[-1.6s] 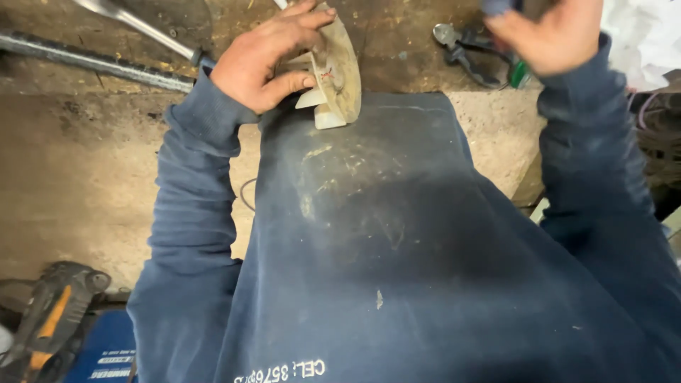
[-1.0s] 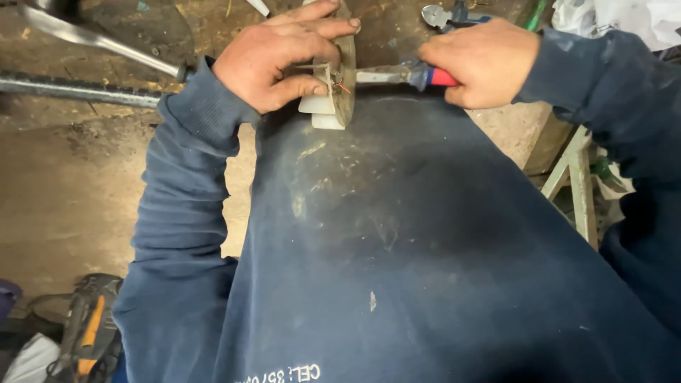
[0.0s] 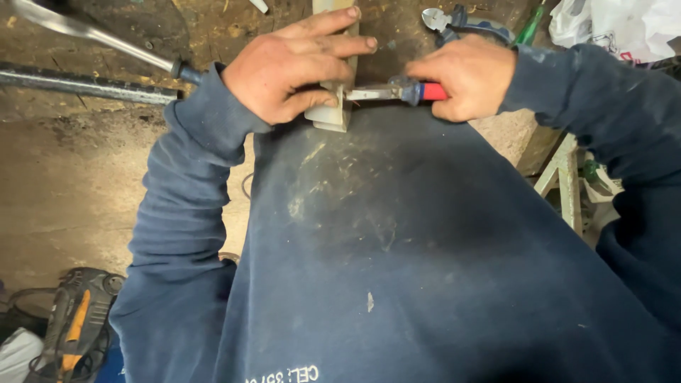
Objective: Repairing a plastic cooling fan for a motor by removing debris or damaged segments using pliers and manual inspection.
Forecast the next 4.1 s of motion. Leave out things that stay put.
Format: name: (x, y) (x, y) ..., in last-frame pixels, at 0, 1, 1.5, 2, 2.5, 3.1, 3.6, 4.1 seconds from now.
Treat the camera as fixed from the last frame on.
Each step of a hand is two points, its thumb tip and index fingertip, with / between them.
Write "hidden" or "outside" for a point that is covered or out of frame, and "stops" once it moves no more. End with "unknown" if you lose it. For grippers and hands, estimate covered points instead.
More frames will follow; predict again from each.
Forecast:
white plastic cooling fan: (334, 66) (347, 63) (346, 26) (370, 79) (319, 86) (322, 66) (338, 78) (354, 69)
red and blue combination pliers: (409, 93) (419, 125) (413, 102) (438, 133) (400, 82) (405, 71) (413, 129) (412, 138)
left hand: (332, 103)/(345, 80) (340, 122)/(298, 44) (350, 109)/outside (339, 86)/(308, 76) (229, 129)/(223, 39) (360, 134)/(270, 33) (340, 147)/(289, 72) (349, 138)/(319, 65)
right hand: (440, 105)/(412, 81) (441, 159)/(425, 153) (422, 138)/(412, 123) (415, 125)/(384, 105) (394, 103)/(405, 73) (417, 91)/(431, 58) (414, 138)/(410, 113) (424, 177)/(405, 166)

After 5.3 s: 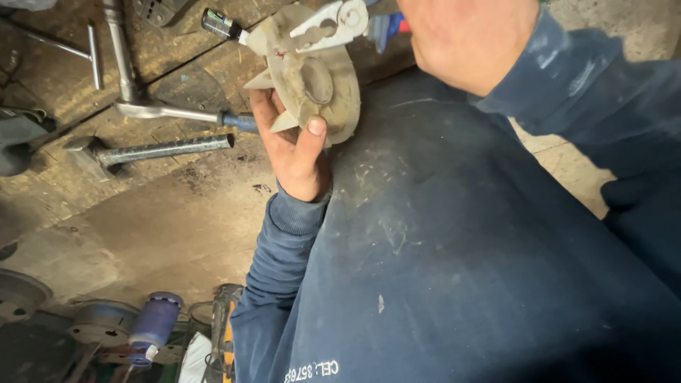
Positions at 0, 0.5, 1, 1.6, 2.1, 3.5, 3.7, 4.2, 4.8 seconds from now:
white plastic cooling fan: (309, 77) (319, 84) (325, 84) (300, 83) (344, 84) (276, 104) (284, 125) (310, 166) (308, 178)
red and blue combination pliers: hidden hidden (383, 27) (408, 86) (455, 101) (329, 34) stops
grey-blue diagonal cutters: outside outside outside outside outside outside (397, 11) outside (231, 132)
left hand: (318, 123)/(267, 69) (318, 121)/(280, 66) (336, 133)/(291, 71) (348, 144)/(291, 114) (344, 164)/(339, 140) (322, 184)/(262, 108) (234, 189)/(245, 83) (218, 186)/(288, 102) (232, 185)/(296, 120)

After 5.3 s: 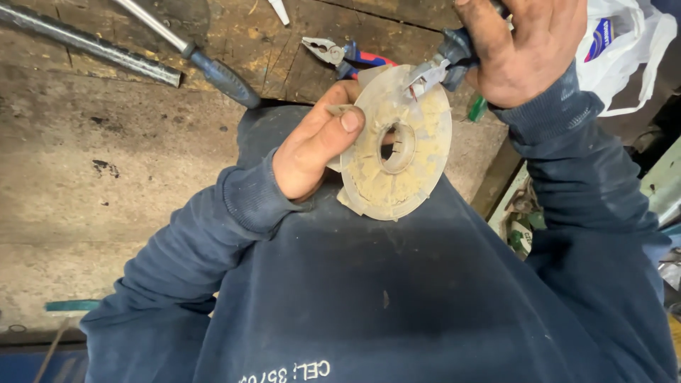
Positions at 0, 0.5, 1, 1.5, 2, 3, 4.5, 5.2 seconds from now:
white plastic cooling fan: (395, 144) (397, 136) (406, 134) (386, 117) (402, 149) (404, 136) (403, 152) (400, 158)
grey-blue diagonal cutters: (451, 61) (434, 45) (477, 33) (445, 48) (454, 79) stops
left hand: (352, 116)/(385, 102) (366, 108)/(387, 84) (378, 100)/(390, 82) (360, 178)/(371, 94) (376, 227)/(406, 159) (412, 204)/(445, 193) (425, 210)/(461, 205) (432, 215)/(471, 207)
right hand: (490, 48)/(475, 7) (434, 5)/outside (442, 12)/(471, 4) (428, 70)/(452, 44) unknown

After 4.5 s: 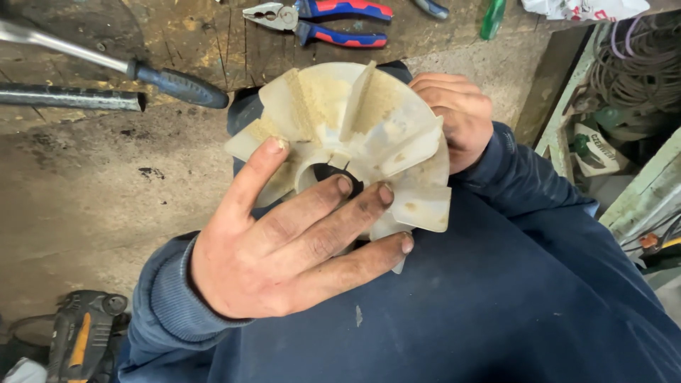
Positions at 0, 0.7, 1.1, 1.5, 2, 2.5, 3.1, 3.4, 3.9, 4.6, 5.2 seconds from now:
white plastic cooling fan: (346, 154) (350, 156) (352, 153) (322, 92) (341, 101) (344, 98) (301, 63) (289, 53) (274, 106) (271, 152) (277, 177)
left hand: (367, 236)/(404, 232) (373, 245)/(413, 239) (372, 242)/(417, 235) (347, 186)/(390, 164) (319, 211)/(234, 72) (319, 204)/(245, 77) (257, 147)/(201, 45) (245, 119)/(214, 14) (263, 109)/(198, 43) (213, 149)/(165, 107) (179, 181)/(181, 157)
right hand: (397, 147)/(414, 123) (450, 223)/(399, 169) (449, 225)/(382, 141) (398, 138)/(380, 120) (401, 110)/(389, 70) (383, 114)/(392, 44) (383, 101)/(371, 81) (390, 105)/(372, 83) (372, 134)/(366, 137) (363, 163)/(378, 132) (369, 180)/(368, 123)

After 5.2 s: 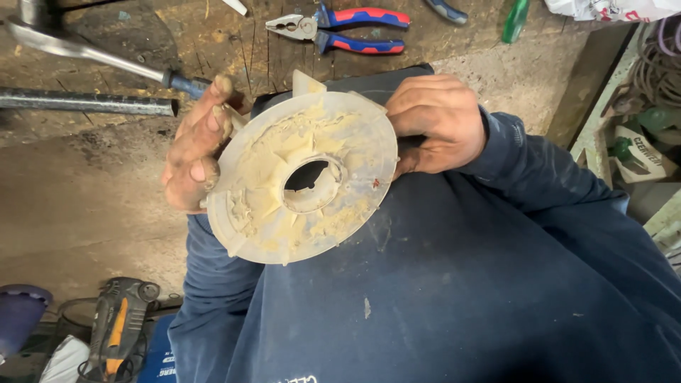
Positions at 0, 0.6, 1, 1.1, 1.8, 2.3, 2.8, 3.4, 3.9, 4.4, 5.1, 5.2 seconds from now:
white plastic cooling fan: (301, 176) (275, 83) (264, 63) (267, 60) (270, 42) stops
length of thin copper wire: hidden hidden hidden hidden (116, 146) (354, 133) (365, 132) (381, 130) (384, 158) (364, 138) (350, 78) (314, 74)
left hand: (212, 178)/(213, 156) (245, 96)/(197, 53) (253, 111)/(242, 90) (254, 103)/(244, 89) (326, 73)/(342, 36) (296, 154)/(289, 145) (4, 215)/(28, 213) (347, 167)/(342, 153) (351, 177)/(346, 170) (279, 164)/(282, 158) (186, 157)/(194, 160) (211, 143)/(218, 147)
right hand: (390, 180)/(389, 123) (342, 86)/(322, 57) (302, 18)/outside (299, 15)/outside (367, 65)/(362, 56) (443, 130)/(421, 117) (564, 72)/(562, 70) (438, 116)/(431, 92) (409, 157)/(425, 140) (481, 113)/(477, 94) (629, 26)/(622, 40) (601, 35)/(593, 41)

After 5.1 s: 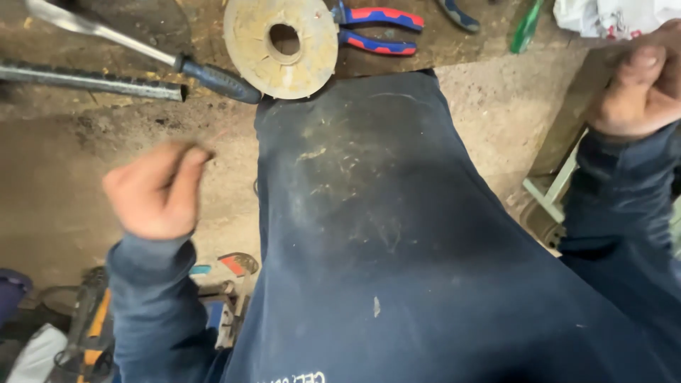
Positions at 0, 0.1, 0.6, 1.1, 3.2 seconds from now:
grey-blue diagonal cutters: (460, 14) (460, 14) (460, 14) hidden outside
length of thin copper wire: (362, 85) (328, 78) (353, 103) (316, 38) hidden
left hand: (193, 148)/(200, 151) (221, 136)/(227, 140) (323, 113)/(324, 112) (281, 66)/(289, 64) unknown
right hand: (621, 61)/(613, 73) (596, 67)/(588, 72) (388, 100)/(377, 90) unknown

